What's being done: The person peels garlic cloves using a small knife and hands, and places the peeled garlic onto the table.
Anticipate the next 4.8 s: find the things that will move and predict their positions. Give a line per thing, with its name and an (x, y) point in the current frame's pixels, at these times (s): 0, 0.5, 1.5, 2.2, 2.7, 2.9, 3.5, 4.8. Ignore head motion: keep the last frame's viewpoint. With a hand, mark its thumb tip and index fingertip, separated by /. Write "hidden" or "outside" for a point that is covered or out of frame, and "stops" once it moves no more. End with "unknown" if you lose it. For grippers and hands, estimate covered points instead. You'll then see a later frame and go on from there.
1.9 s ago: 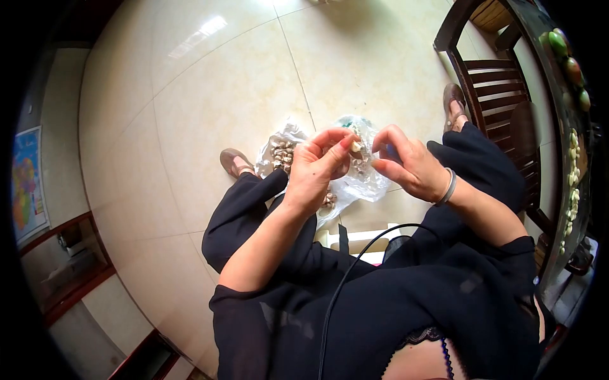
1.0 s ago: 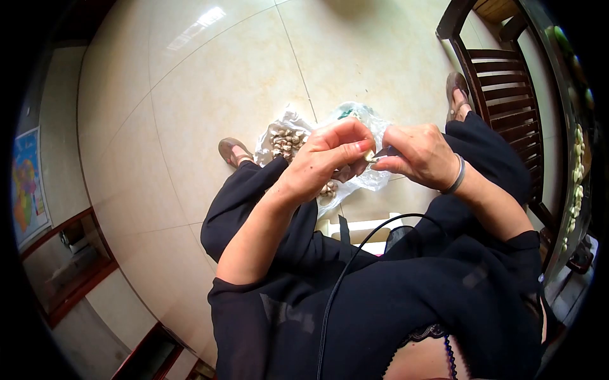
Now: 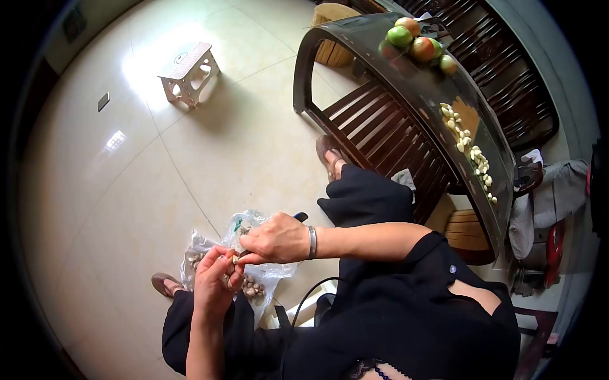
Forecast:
garlic clove: (235, 258) (239, 262) (209, 250) (221, 257) (232, 260) (233, 262) (235, 267) (225, 263)
small dark-handled knife: (245, 254) (247, 255) (251, 258) (251, 256) (242, 247) (244, 249) (245, 256) (249, 265)
left hand: (228, 257)/(231, 254) (233, 267)/(241, 261) (209, 258)/(211, 244) (215, 263)/(222, 253) (223, 263)/(235, 257) (225, 264)/(235, 258) (228, 267)/(237, 262) (217, 261)/(223, 254)
right hand: (245, 262)/(260, 244) (243, 258)/(255, 248) (252, 267)/(261, 248) (258, 259)/(253, 250) (242, 260)/(248, 243) (243, 262)/(250, 244) (244, 269)/(255, 250) (246, 275)/(259, 256)

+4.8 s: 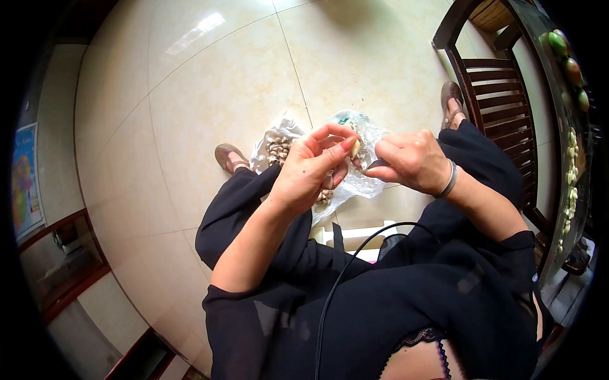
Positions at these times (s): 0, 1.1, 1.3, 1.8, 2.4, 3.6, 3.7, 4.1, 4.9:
garlic clove: (355, 148) (362, 153) (364, 157) (361, 158) (363, 159) (364, 144) (363, 143) (365, 155) (370, 165)
small dark-handled knife: (376, 164) (378, 147) (379, 150) (376, 153) (378, 154) (382, 159) (381, 159) (387, 144) (384, 159)
left hand: (349, 142)/(355, 138) (367, 167)/(363, 149) (369, 168)/(364, 149) (367, 170)/(361, 154) (370, 173)/(361, 158) (355, 146)/(366, 139) (354, 146)/(365, 140) (367, 164)/(364, 148) (372, 178)/(367, 159)
right hand: (368, 174)/(392, 159) (373, 159)/(384, 144) (372, 163)/(385, 148) (370, 166)/(389, 148) (374, 165)/(396, 153) (372, 169)/(394, 154) (371, 170)/(393, 154) (380, 162)/(396, 145) (376, 175)/(395, 159)

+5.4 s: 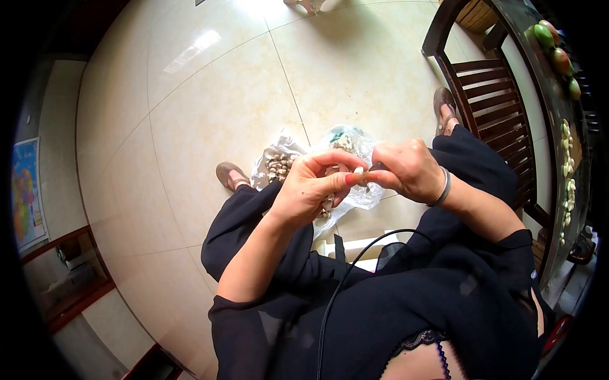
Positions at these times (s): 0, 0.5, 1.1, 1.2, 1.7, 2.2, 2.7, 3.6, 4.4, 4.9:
garlic clove: (359, 172) (350, 162) (347, 157) (354, 164) (359, 158) (359, 161) (350, 158) (335, 148) (350, 162) (352, 157)
small dark-handled knife: (376, 168) (375, 175) (387, 151) (389, 154) (384, 155) (377, 165) (393, 151) (372, 169) (389, 155) (393, 151)
left hand: (355, 176)/(362, 165) (340, 164)/(351, 154) (342, 165)/(349, 153) (341, 167)/(348, 155) (349, 153)/(350, 148) (349, 158)/(352, 158) (341, 152)/(350, 152) (325, 144)/(333, 154) (345, 160)/(351, 155) (349, 166)/(351, 149)
right hand: (366, 181)/(383, 168) (364, 186)/(387, 170) (369, 178)/(367, 156) (367, 170)/(365, 162) (370, 158)/(371, 153) (365, 175)/(373, 161) (370, 155)/(373, 163) (355, 185)/(354, 176) (364, 161)/(361, 154) (368, 156)/(361, 153)

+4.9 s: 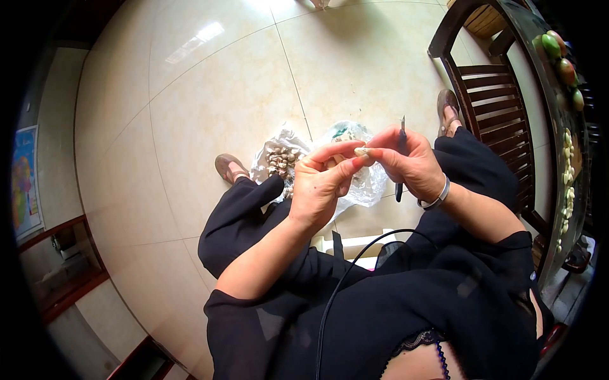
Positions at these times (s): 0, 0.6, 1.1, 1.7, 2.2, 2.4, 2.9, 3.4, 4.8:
garlic clove: (362, 152) (362, 155) (364, 157) (369, 162) (370, 165) stops
small dark-handled knife: (402, 147) (402, 157) (394, 142) (384, 157) (382, 160) (383, 160) (383, 157) (383, 161) (382, 164)
left hand: (358, 161)/(360, 144) (352, 154)/(363, 148) (353, 153)/(364, 148) (357, 162)/(366, 151) (360, 163)/(367, 158) stops
right hand: (378, 151)/(370, 148) (372, 169)/(372, 155) (379, 156)/(385, 140) (373, 172)/(386, 157) (374, 172)/(388, 160) (374, 175)/(390, 163) (374, 175)/(391, 156) (373, 177)/(391, 162) (372, 177)/(392, 163)

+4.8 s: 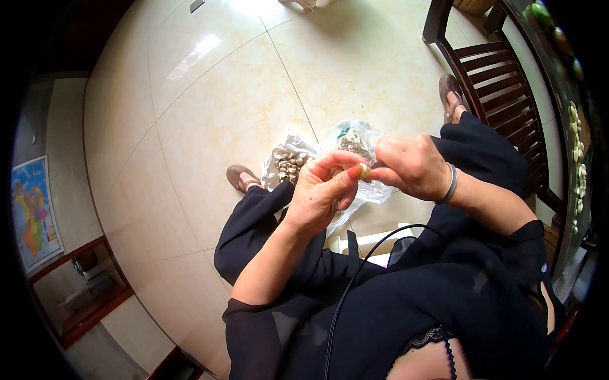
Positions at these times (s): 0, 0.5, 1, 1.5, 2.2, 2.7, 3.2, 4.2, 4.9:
garlic clove: (364, 171) (359, 165) (362, 170) (360, 157) (358, 155) (357, 163) (356, 157) (348, 148) (349, 151)
small dark-handled knife: (377, 165) (376, 154) (375, 158) (377, 149) (372, 149) (369, 158) (374, 155) (372, 168) (376, 168)
left hand: (351, 168)/(363, 161) (346, 164)/(362, 148) (353, 165)/(360, 150) (346, 157)/(360, 145) (345, 157)/(356, 141) (350, 164)/(357, 151) (350, 162)/(355, 149) (337, 151)/(351, 133) (337, 151)/(351, 138)
right hand: (367, 180)/(388, 163) (369, 175)/(387, 155) (367, 175)/(384, 159) (371, 162)/(380, 150) (372, 159)/(381, 157) (367, 168)/(380, 160) (369, 167)/(387, 161) (362, 181)/(384, 167) (365, 181)/(379, 167)

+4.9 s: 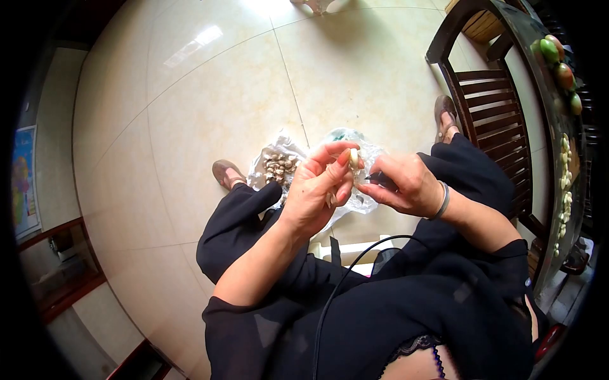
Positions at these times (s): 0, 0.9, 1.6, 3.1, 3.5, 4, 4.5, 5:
garlic clove: (354, 158) (362, 172) (359, 174) (360, 175) (359, 175) (358, 176) (360, 177) (353, 167)
left hand: (343, 156)/(356, 146) (349, 165)/(353, 160) stops

